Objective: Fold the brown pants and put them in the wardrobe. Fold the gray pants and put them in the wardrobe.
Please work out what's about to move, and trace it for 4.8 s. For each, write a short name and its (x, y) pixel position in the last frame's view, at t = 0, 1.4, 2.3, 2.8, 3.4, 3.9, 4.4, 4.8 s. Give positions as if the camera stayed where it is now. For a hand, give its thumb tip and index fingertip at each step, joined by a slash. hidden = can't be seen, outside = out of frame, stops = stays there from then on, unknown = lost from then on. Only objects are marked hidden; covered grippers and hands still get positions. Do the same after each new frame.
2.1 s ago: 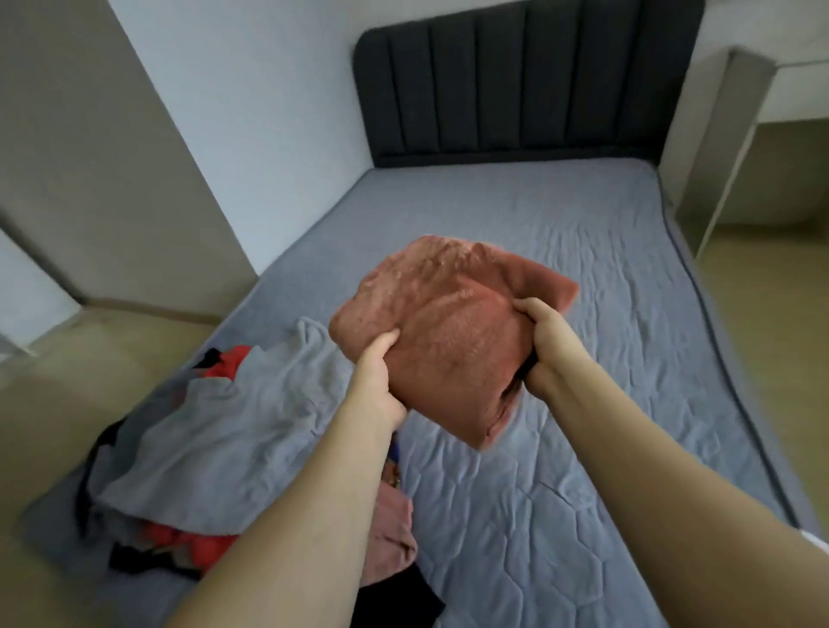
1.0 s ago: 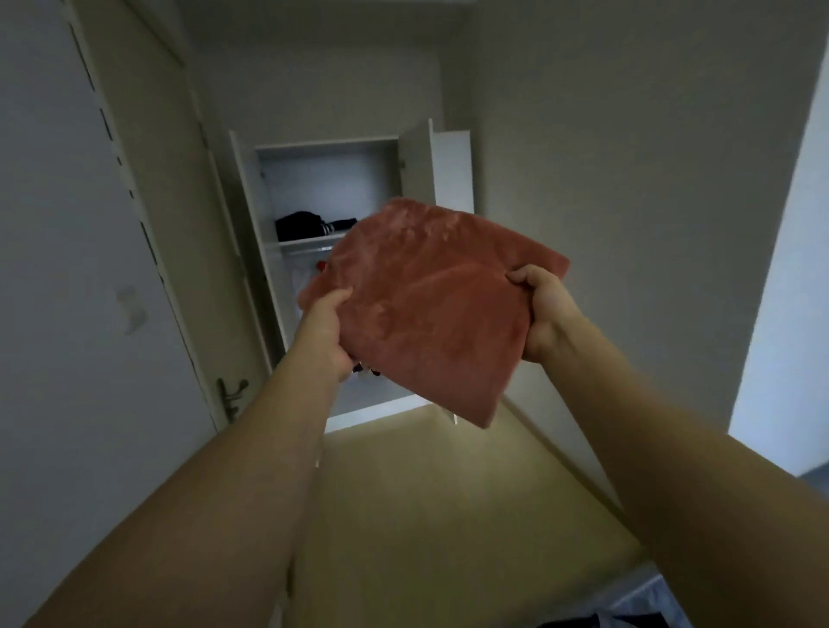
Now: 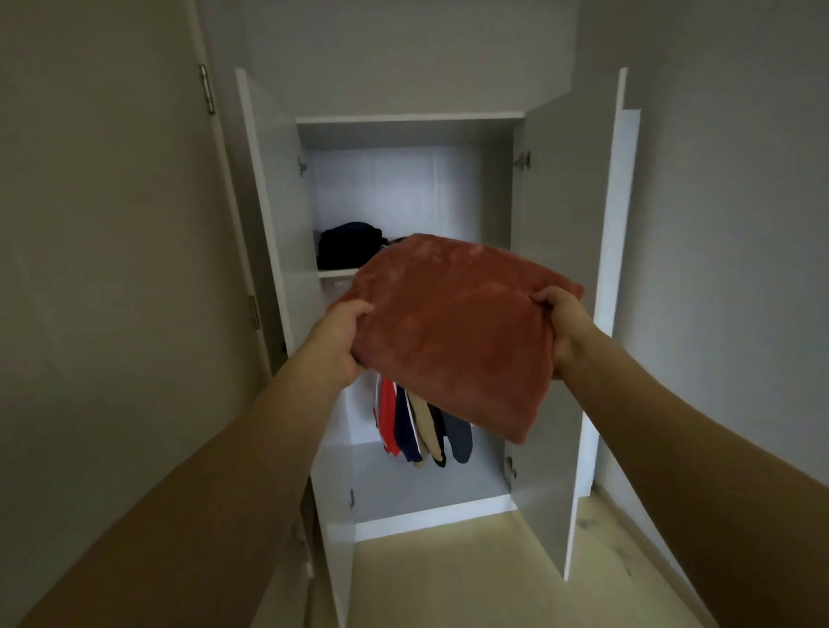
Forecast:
brown pants: (456, 330) (427, 237) (433, 248) (415, 242) hidden hidden hidden hidden
left hand: (377, 311)/(379, 297) (404, 226)/(387, 218) (428, 234)/(419, 235) (473, 232)/(472, 221) (612, 269)/(616, 247) outside unknown
right hand: (527, 303)/(513, 300) (436, 224)/(436, 232) (441, 233)/(443, 230) (495, 238)/(506, 225) (645, 285)/(666, 262) outside unknown

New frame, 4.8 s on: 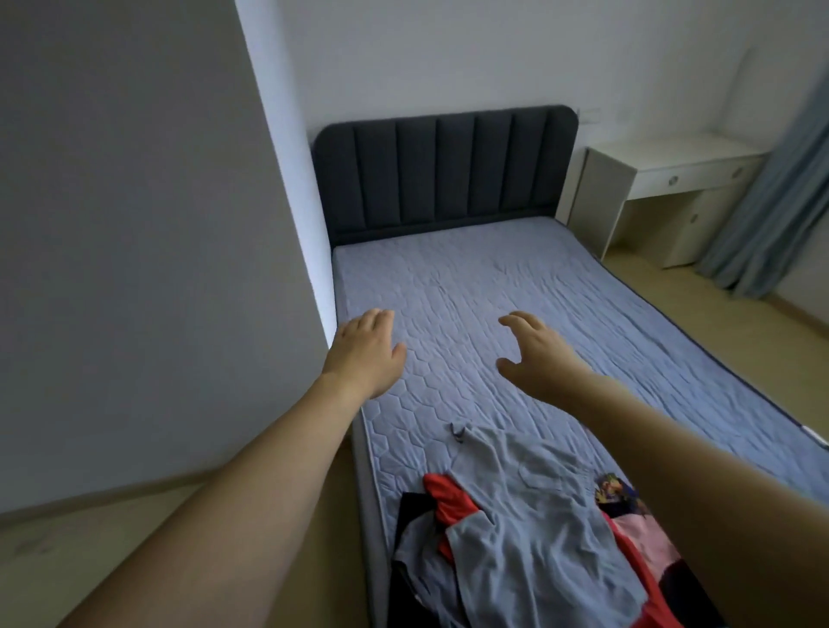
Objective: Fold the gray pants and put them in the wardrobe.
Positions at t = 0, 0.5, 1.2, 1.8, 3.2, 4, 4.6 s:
gray pants: hidden (535, 540) (535, 540) (551, 559) outside (815, 500) (821, 496)
left hand: (402, 338)/(388, 308) (558, 389)/(534, 366) (623, 540)/(602, 534) (609, 557)/(597, 555) outside outside (818, 448)/(816, 449)
right hand: (495, 358)/(502, 315) (650, 384)/(638, 353) (620, 476)/(591, 465) (589, 490)/(575, 480) outside (796, 390)/(785, 384) (822, 438)/(827, 447)

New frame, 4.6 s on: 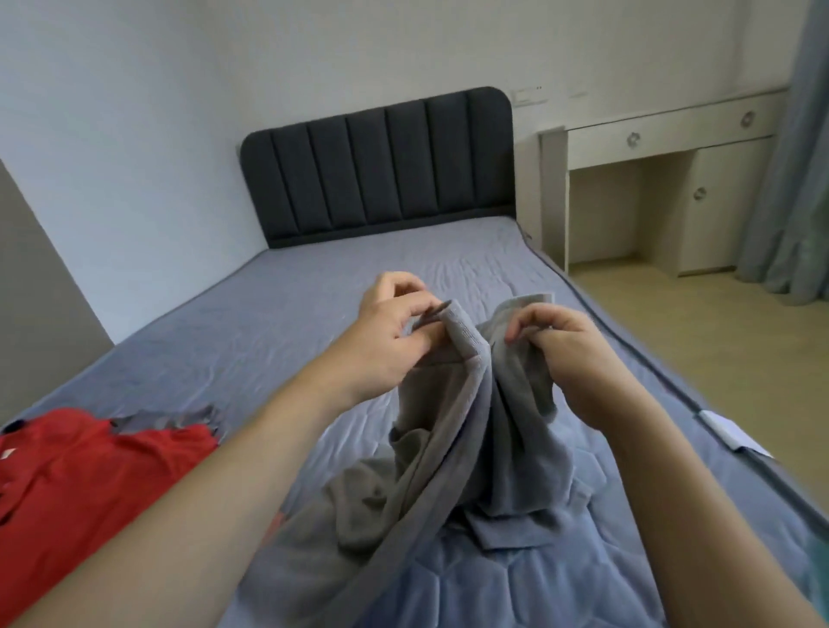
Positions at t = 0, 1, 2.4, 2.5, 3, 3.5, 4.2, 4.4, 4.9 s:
gray pants: (447, 453) (452, 447) (320, 288) (325, 281) (353, 282) (340, 305) (459, 447) (465, 459) (457, 473)
left hand: (445, 322)/(446, 328) (412, 348)/(412, 344) outside outside outside/(192, 46) outside (432, 340)/(413, 335) (440, 382)/(421, 362) (461, 483)/(444, 447)
right hand: (538, 338)/(509, 341) (515, 285)/(507, 312) outside outside outside outside (471, 346)/(493, 337) (477, 364)/(494, 356) (518, 455)/(522, 446)

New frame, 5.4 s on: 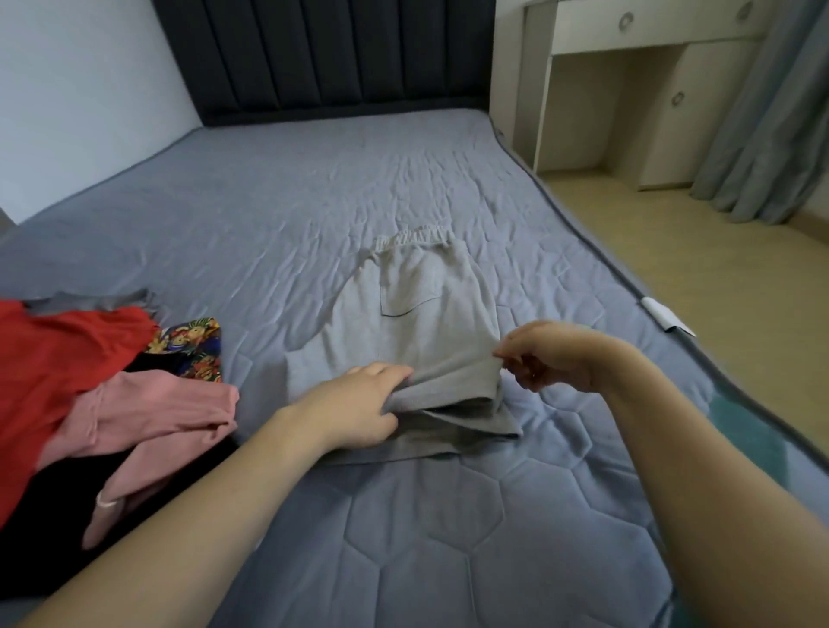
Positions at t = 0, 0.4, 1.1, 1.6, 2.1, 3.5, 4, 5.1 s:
gray pants: (408, 343) (414, 345) (409, 347) (406, 346) (410, 350) (409, 347) (405, 408) (394, 357)
left hand: (392, 416)/(413, 367) (374, 424)/(399, 379) (315, 349)/(308, 346) (278, 343)/(290, 347) (325, 431)/(318, 408) (331, 420)/(354, 387) (286, 457)/(285, 452) (340, 300)/(311, 319)
right hand: (496, 354)/(504, 362) (494, 408)/(504, 419) (537, 408)/(530, 427) (517, 405)/(516, 405) (508, 462)/(524, 449) (459, 477)/(439, 392) (537, 407)/(535, 412) (442, 276)/(471, 297)

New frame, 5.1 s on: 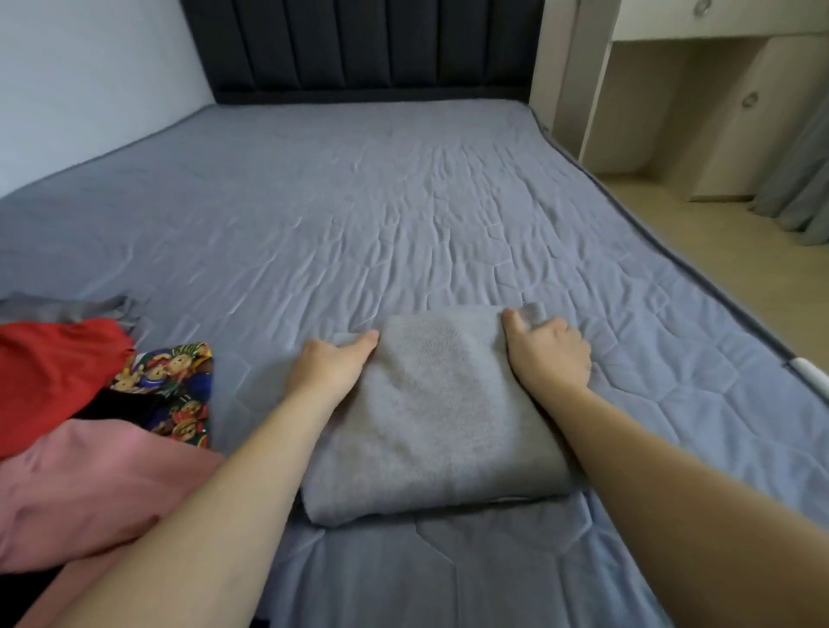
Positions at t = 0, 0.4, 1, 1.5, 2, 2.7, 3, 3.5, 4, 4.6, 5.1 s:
gray pants: (440, 412) (435, 352) hidden hidden hidden hidden hidden hidden hidden hidden hidden
left hand: (373, 332)/(332, 351) (365, 289)/(370, 300) unknown
right hand: (511, 308)/(542, 335) (487, 222)/(494, 236) unknown

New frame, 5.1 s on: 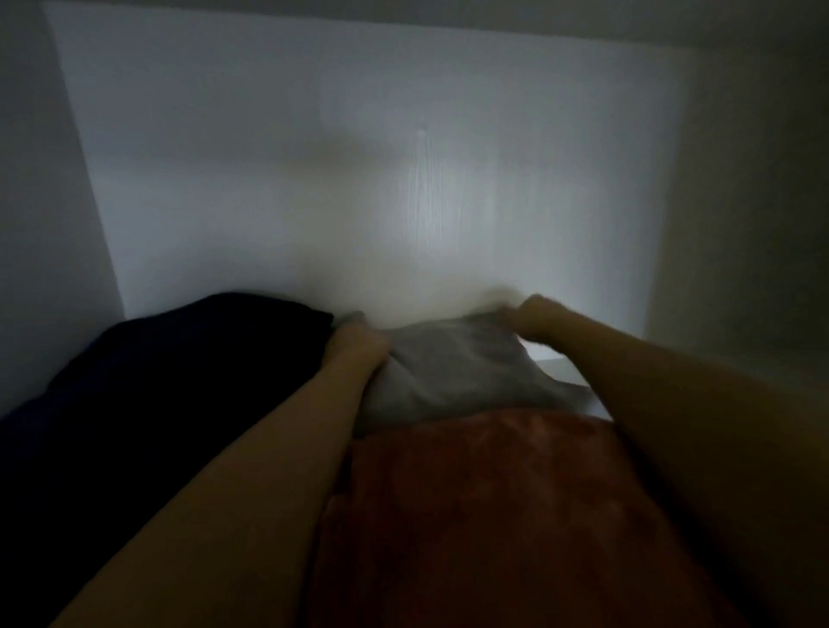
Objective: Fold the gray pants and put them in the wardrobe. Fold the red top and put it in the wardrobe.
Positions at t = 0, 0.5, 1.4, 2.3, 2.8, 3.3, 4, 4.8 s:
gray pants: (447, 369) (570, 388) hidden hidden hidden hidden hidden hidden
left hand: (370, 330)/(353, 328) (681, 245)/(639, 182) unknown
right hand: (502, 308)/(521, 306) outside unknown

